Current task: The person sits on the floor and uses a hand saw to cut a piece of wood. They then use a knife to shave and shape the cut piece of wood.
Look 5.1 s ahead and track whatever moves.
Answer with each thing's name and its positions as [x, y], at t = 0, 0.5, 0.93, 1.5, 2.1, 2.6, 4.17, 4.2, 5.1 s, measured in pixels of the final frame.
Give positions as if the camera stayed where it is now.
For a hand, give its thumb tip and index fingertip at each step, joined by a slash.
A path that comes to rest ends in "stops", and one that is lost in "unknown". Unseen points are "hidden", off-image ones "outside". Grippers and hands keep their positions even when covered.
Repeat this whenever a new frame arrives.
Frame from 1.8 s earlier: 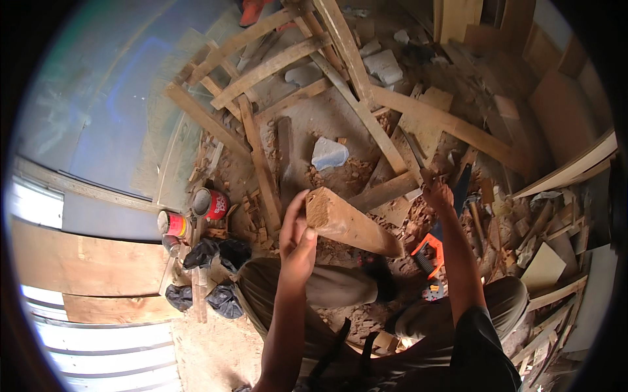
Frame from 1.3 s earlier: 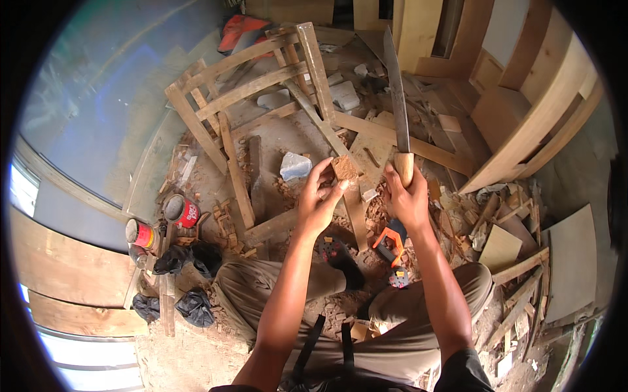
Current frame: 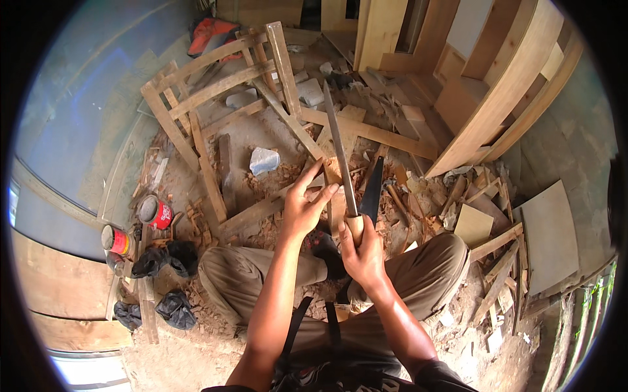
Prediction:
square wooden stick: [336, 194] [334, 190] [339, 192] [342, 188] [346, 190] [346, 195] [344, 213] [347, 213] [351, 209]
long knife with wooden handle: [343, 169] [394, 142] [354, 173] [353, 172] [362, 175] [389, 160] [405, 165] [378, 182] [359, 194]
left hand: [335, 186]/[322, 160] [331, 181]/[319, 156] [336, 185]/[326, 160] [339, 186]/[328, 162] [342, 190]/[332, 165] [341, 196]/[332, 169] [344, 221]/[335, 191] stops
right hand: [341, 226]/[353, 223] [357, 227]/[373, 208] [356, 221]/[353, 227] [350, 230]/[356, 227] [356, 235]/[365, 223] [372, 228]/[377, 229] [363, 264]/[372, 253] [358, 264]/[367, 255] [355, 255]/[363, 263]

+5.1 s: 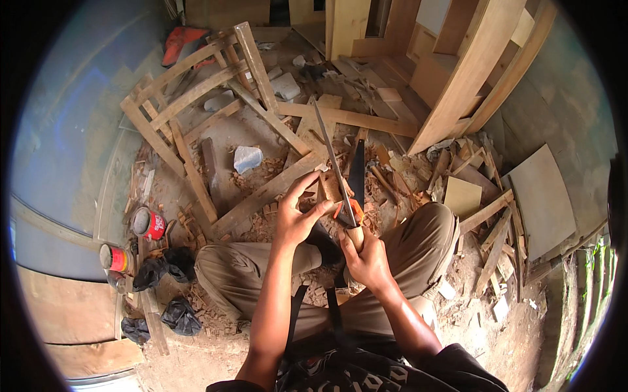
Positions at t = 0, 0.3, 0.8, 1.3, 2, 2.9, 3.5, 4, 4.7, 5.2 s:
square wooden stick: [331, 190] [330, 191] [326, 194] [321, 195] [305, 208] [306, 214] [307, 216] [306, 209] [306, 215] [302, 215]
long knife with wooden handle: [337, 174] [344, 160] [335, 180] [340, 192] [303, 199] [298, 209] [299, 208] [367, 163] [300, 212] [299, 213]
left hand: [330, 201]/[318, 174] [329, 200]/[317, 171] [325, 205]/[313, 176] [318, 209]/[305, 178] [292, 226]/[275, 195] [294, 234]/[276, 204] [300, 233]/[282, 202] [297, 227]/[281, 198] [295, 234]/[279, 205] [293, 234]/[275, 202]
right hand: [340, 234]/[350, 241] [351, 228]/[356, 241] [349, 230]/[341, 250] [348, 237]/[355, 250] [321, 260]/[331, 265] [316, 259]/[329, 268] [320, 262]/[332, 265] [343, 271]/[346, 254] [325, 261]/[333, 270] [320, 262]/[330, 268]

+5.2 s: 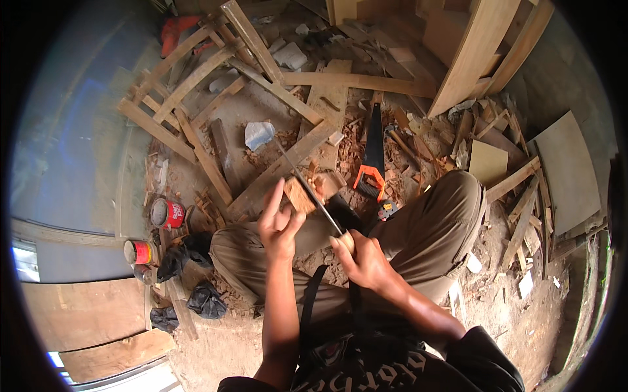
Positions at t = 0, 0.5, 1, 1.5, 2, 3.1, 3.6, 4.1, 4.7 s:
square wooden stick: [312, 192] [314, 191] [309, 192] [310, 200] [307, 200] [310, 182] [320, 179] [327, 168] [341, 162]
long knife with wooden handle: [308, 190] [310, 181] [305, 130] [294, 153] [305, 145] [289, 171] [321, 166] [326, 148] [348, 132]
left hand: [302, 213]/[282, 181] [306, 212]/[287, 182] [299, 199]/[287, 182] [288, 207]/[282, 199] [285, 209]/[281, 205] [285, 182]/[286, 177] [307, 178]/[306, 172] [342, 184]/[313, 154] [350, 181]/[319, 148]
right hand: [333, 243]/[346, 248] [335, 248]/[345, 244] [338, 255]/[345, 245] [337, 262]/[349, 251] [344, 251]/[352, 254] [322, 250]/[338, 232] [336, 226]/[351, 216] [342, 213]/[356, 208] [361, 209]/[369, 210]

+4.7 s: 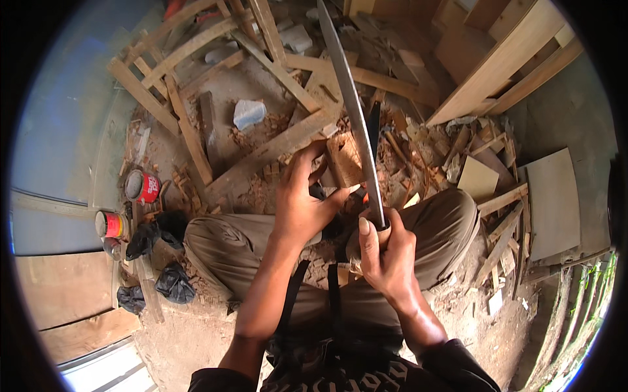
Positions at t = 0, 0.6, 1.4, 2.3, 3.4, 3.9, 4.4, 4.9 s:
square wooden stick: [345, 163] [346, 167] [345, 168] [334, 175] [340, 169] [335, 168] [330, 168] [327, 173]
long knife with wooden handle: [360, 132] [358, 146] [351, 152] [339, 153] [417, 127] [423, 117] [336, 151] [334, 154]
left hand: [351, 185]/[324, 143] [346, 194]/[328, 151] [337, 163]/[327, 155] [327, 171]/[318, 161] [331, 163]/[320, 157] [322, 165]/[317, 164] [320, 165]/[314, 162] [317, 166]/[311, 163]
right hand: [362, 220]/[368, 220] [365, 215]/[373, 217] [358, 221]/[369, 228] [344, 225]/[356, 228] [371, 237]/[382, 225] [390, 219]/[384, 218] [348, 222]/[360, 236] [343, 222]/[345, 238]

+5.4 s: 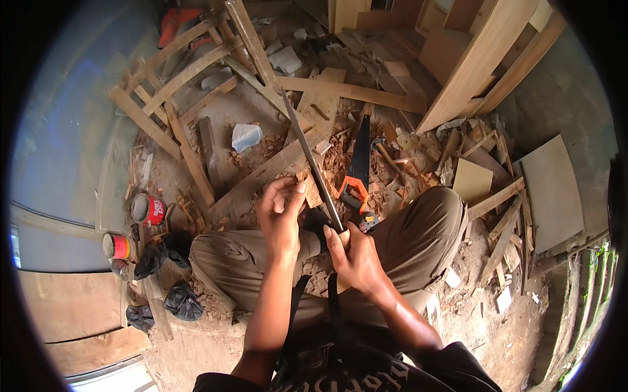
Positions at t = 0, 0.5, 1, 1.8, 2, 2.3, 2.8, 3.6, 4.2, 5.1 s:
square wooden stick: [311, 188] [309, 192] [307, 183] [297, 182] [297, 181] [297, 181] [297, 181] [283, 184] [291, 145] [311, 153]
long knife with wooden handle: [314, 171] [311, 177] [311, 180] [327, 135] [300, 179] [326, 128] [322, 114] [346, 165] [340, 168] [312, 124]
left hand: [300, 180]/[294, 178] [295, 185]/[290, 179] [290, 183]/[284, 176] [271, 186]/[265, 180] [278, 187]/[273, 182] [273, 187]/[272, 187] [272, 184]/[270, 185] [240, 180]/[237, 170] [250, 98]/[251, 99] [295, 123]/[292, 119]
right hand: [327, 228]/[340, 239] [325, 236]/[338, 242] [323, 235]/[336, 243] [330, 232]/[336, 232] [316, 237]/[329, 241] [325, 229]/[337, 224] [321, 234]/[332, 228] [338, 213]/[345, 228] [338, 212]/[344, 228] [319, 181]/[332, 193]

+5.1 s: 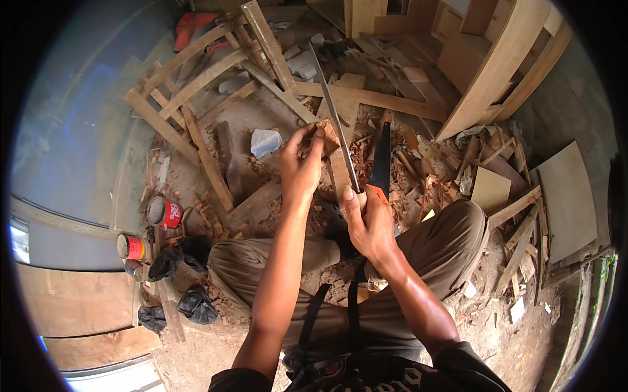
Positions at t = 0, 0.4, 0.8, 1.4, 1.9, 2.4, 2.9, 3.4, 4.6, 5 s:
square wooden stick: [337, 162] [339, 159] [339, 156] [357, 145] [336, 166] [345, 160] [343, 159] [343, 159] [350, 164] [358, 164]
long knife with wooden handle: [339, 132] [340, 125] [342, 128] [369, 121] [344, 148] [350, 131] [345, 130] [345, 131] [357, 139] [366, 142]
left hand: [321, 130]/[317, 126] [329, 136]/[321, 122] [347, 170]/[329, 137] [363, 174]/[344, 139] [347, 181]/[332, 154] [352, 182]/[335, 154] [353, 183]/[335, 153] [352, 183]/[334, 154] [362, 191]/[345, 159] [365, 194]/[350, 162]
right hand: [345, 191]/[357, 203] [349, 186]/[360, 199] [348, 189]/[359, 196] [372, 202]/[380, 206] [363, 197]/[353, 221] [360, 197]/[365, 205] [356, 192]/[363, 199] [357, 193]/[364, 200] [371, 208]/[379, 209] [377, 213]/[383, 220]

